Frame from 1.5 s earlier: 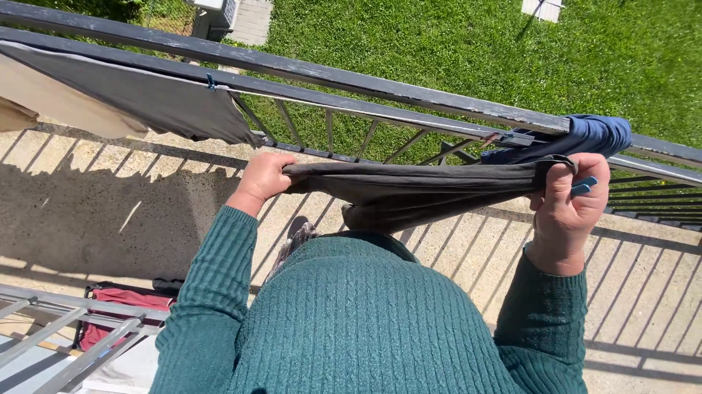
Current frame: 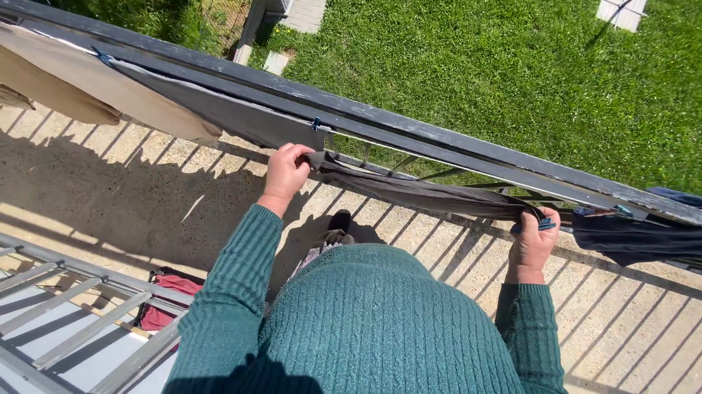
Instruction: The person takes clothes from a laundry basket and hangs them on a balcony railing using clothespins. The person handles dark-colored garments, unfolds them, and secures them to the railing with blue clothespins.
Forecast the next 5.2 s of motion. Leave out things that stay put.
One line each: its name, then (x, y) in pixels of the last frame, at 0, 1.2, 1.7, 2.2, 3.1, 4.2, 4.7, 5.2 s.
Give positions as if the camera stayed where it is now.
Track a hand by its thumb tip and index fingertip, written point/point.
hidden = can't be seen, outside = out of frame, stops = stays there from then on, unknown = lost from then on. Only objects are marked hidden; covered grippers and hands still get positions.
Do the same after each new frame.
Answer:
dark gray garment: (422, 195) (264, 60) (391, 156) (306, 136) (372, 146) (481, 206) (467, 215) (456, 211)
blue and white clothespin: (316, 125) (330, 140) (557, 184) (345, 153) hidden (357, 171) stops
blue clothespin: (545, 223) (355, 135) (558, 222) (363, 157) (428, 200) hidden (534, 229) (448, 212)
left hand: (305, 164)/(314, 154) (321, 173)/(326, 169) (331, 166)/(332, 163) (331, 179)/(328, 172) (306, 162)/(304, 153) (421, 211)/(430, 197) (413, 200)/(407, 196) (392, 192)/(392, 179)
right hand: (527, 211)/(536, 214) (359, 163)/(359, 154) (583, 217)/(591, 208) (369, 175)/(374, 163) (428, 223)/(427, 206) (437, 198)/(444, 201) (448, 193)/(450, 184) (434, 196)/(442, 187)

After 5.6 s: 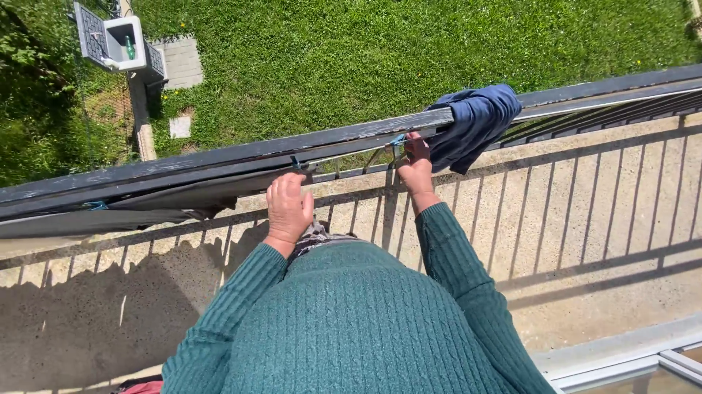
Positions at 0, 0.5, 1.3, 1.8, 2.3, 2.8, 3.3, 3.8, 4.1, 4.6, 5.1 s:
plain navy garment: (474, 124) (474, 124) (428, 143) (573, 153) (504, 236) (379, 235) (324, 267) (370, 257) (366, 243) (345, 247) (343, 236)
blue clothespin: (397, 141) (397, 141) (484, 148) outside (621, 245) (431, 207) (424, 176) (445, 188) (453, 184) (404, 179) (413, 234)
reddish-pink clothespin: (397, 154) (397, 154) (397, 154) (397, 154) (397, 154) (397, 154) (397, 154) (397, 154) (397, 154) (398, 190) (408, 276)
left hand: (310, 192)/(304, 180) (354, 205)/(354, 197) (368, 173)/(370, 165) (367, 164)/(366, 161) (389, 201)/(390, 206) (367, 243)/(367, 226) (340, 272)/(338, 260) (354, 238)/(355, 254) (356, 228)/(360, 222) (341, 233)/(331, 217) (349, 223)/(331, 205)
right hand: (406, 150)/(413, 132) (402, 178)/(407, 170) (453, 153)/(462, 152) (684, 179)/(668, 166) (521, 215)/(510, 209) (402, 191)/(404, 186) (395, 166)/(402, 169) (419, 173)/(420, 180) (428, 168)/(421, 174) (385, 166)/(387, 163) (386, 214)/(394, 212)

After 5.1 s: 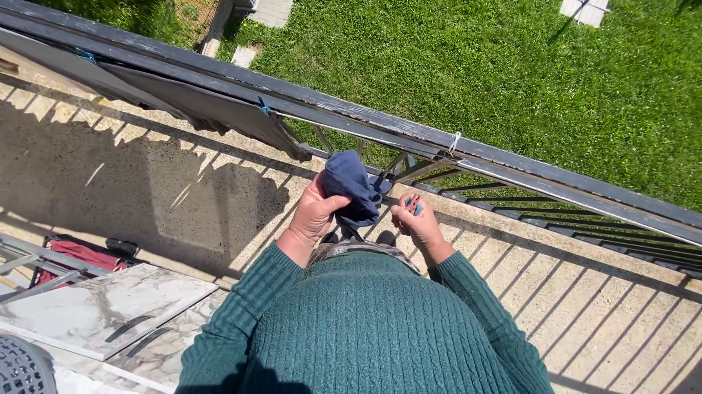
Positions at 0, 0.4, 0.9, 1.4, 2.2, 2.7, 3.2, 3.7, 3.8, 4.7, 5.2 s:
plain navy garment: (351, 188) (347, 193) (375, 204) (370, 196) (349, 199) (401, 196) (410, 192) (423, 182) (417, 171) (354, 155) (302, 146)
blue clothespin: (263, 106) (263, 106) (263, 106) (263, 106) (263, 106) (263, 106) (263, 106) (263, 106) (263, 106) (263, 106) (239, 72)
blue clothespin: (418, 209) (411, 215) (450, 206) (457, 206) (391, 206) (528, 176) (594, 199) (592, 195) (583, 186) (444, 194) (322, 144)
reddish-pink clothespin: (412, 202) (395, 243) (421, 269) hidden (355, 236) (454, 218) (553, 221) (558, 198) (553, 185) (311, 79) (379, 119)
left hand: (354, 198)/(345, 174) (348, 202)/(334, 170) (322, 192)/(318, 182) (327, 182)/(331, 169) (347, 183)/(349, 179) (308, 245)/(302, 225) (300, 201)/(291, 197) (286, 154)/(287, 149) (285, 143)/(286, 141) (293, 122)/(293, 119) (301, 144)/(303, 137)
right hand: (391, 207)/(399, 209) (386, 212)/(390, 209) (425, 206)/(439, 201) (433, 197)/(436, 187) (371, 205)/(376, 201) (498, 159)/(510, 157) (572, 171)/(585, 176) (568, 171)/(583, 175) (561, 166)/(575, 170) (426, 174)/(429, 178) (309, 144)/(312, 129)

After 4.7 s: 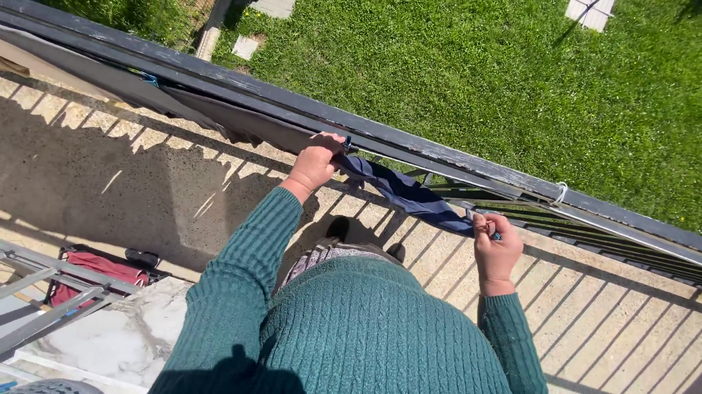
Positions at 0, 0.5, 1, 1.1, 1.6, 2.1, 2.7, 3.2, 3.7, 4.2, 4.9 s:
plain navy garment: (404, 192) (346, 177) (425, 219) (442, 217) (415, 195) (340, 165) (372, 178) (364, 164) (366, 158) (362, 169) (361, 157)
blue clothespin: (347, 143) (351, 161) (558, 238) (567, 240) (354, 171) (339, 161) (317, 147) stops
blue clothespin: (496, 235) (370, 178) (577, 285) (582, 288) (380, 183) (358, 184) (511, 242) (476, 198) (473, 185) (480, 213) (498, 224)
reddish-pink clothespin: (488, 228) (529, 249) (582, 277) (588, 280) (372, 179) (351, 179) (504, 235) (474, 189) (468, 178) (475, 207) (483, 203)
left hand: (340, 155)/(340, 151) (342, 172)/(345, 166) (337, 166)/(334, 168) (339, 165)/(338, 164) (334, 179)/(331, 172) (328, 175)/(326, 170) (453, 219)/(462, 205) (440, 188)/(445, 180) (460, 190)/(463, 189) (448, 193)/(457, 189) (454, 189)/(457, 185)
right hand: (477, 214)/(479, 217) (356, 177)/(360, 162) (572, 251)/(577, 251) (577, 253)/(584, 253) (354, 173)/(356, 163) (345, 180)/(347, 172) (482, 224)/(494, 217) (470, 191)/(478, 182) (461, 181)/(469, 182) (466, 212)/(477, 207) (482, 210)/(488, 199)

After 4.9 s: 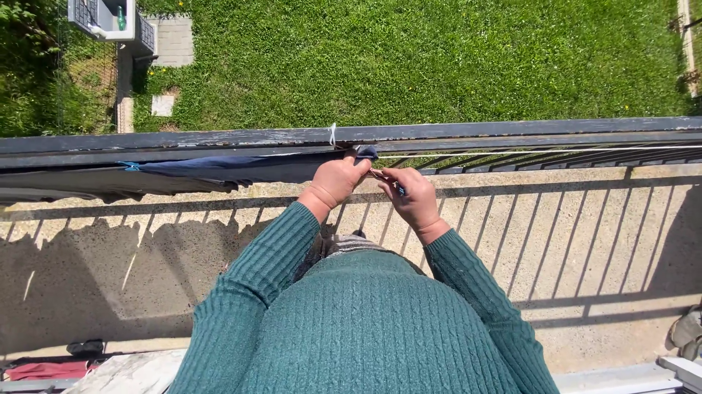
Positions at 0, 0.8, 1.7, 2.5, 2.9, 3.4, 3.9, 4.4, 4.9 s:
plain navy garment: (258, 169) outside stops
blue clothespin: (399, 190) (406, 179) (330, 228) (228, 317) outside (198, 391) (212, 370) outside outside
reddish-pink clothespin: (380, 175) outside stops
left hand: (362, 170)/(363, 166) (342, 179)/(345, 165) (275, 253)/(279, 254) outside outside outside outside outside outside
right hand: (381, 182)/(381, 170) (384, 172)/(387, 166) (302, 211)/(306, 216) (195, 324)/(200, 322) outside (168, 393)/(182, 390) (179, 369)/(190, 369) outside outside

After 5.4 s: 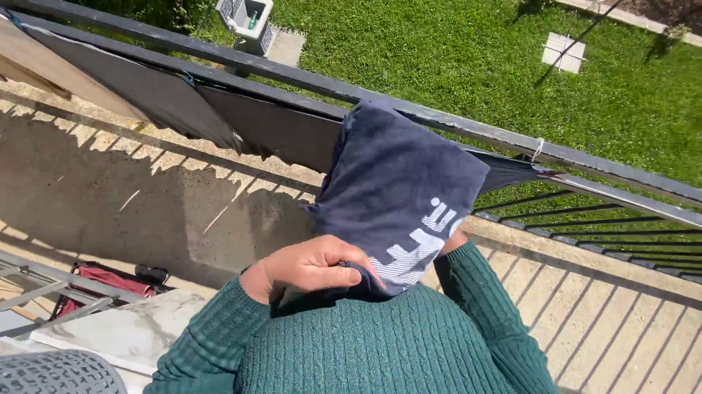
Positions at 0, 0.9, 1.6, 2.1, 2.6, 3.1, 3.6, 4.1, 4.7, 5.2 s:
navy T-shirt with white logo: (395, 197) (464, 243) (466, 179) (492, 174) (501, 258) (511, 293) (497, 258) (512, 258) (472, 255) (458, 247)
blue clothespin: hidden hidden (587, 244) (615, 245) (544, 280) (540, 299) (572, 306) (502, 280) (508, 280) (486, 271)
left hand: (367, 274)/(385, 280) (428, 230)/(432, 211) (413, 125)/(396, 126) (429, 88)/(445, 104) (466, 266)/(455, 253) (512, 261)/(519, 259) (446, 252)/(449, 243) (523, 261)/(514, 267) (487, 255)/(486, 252) (498, 247)/(495, 241)
right hand: (422, 179)/(438, 172) (474, 223)/(480, 202) (565, 227)/(578, 230) (601, 227)/(613, 231) (526, 267)/(540, 267) (519, 295)/(521, 283) (556, 288)/(559, 283) (484, 269)/(507, 257) (472, 275)/(491, 265) (469, 263)/(480, 258)

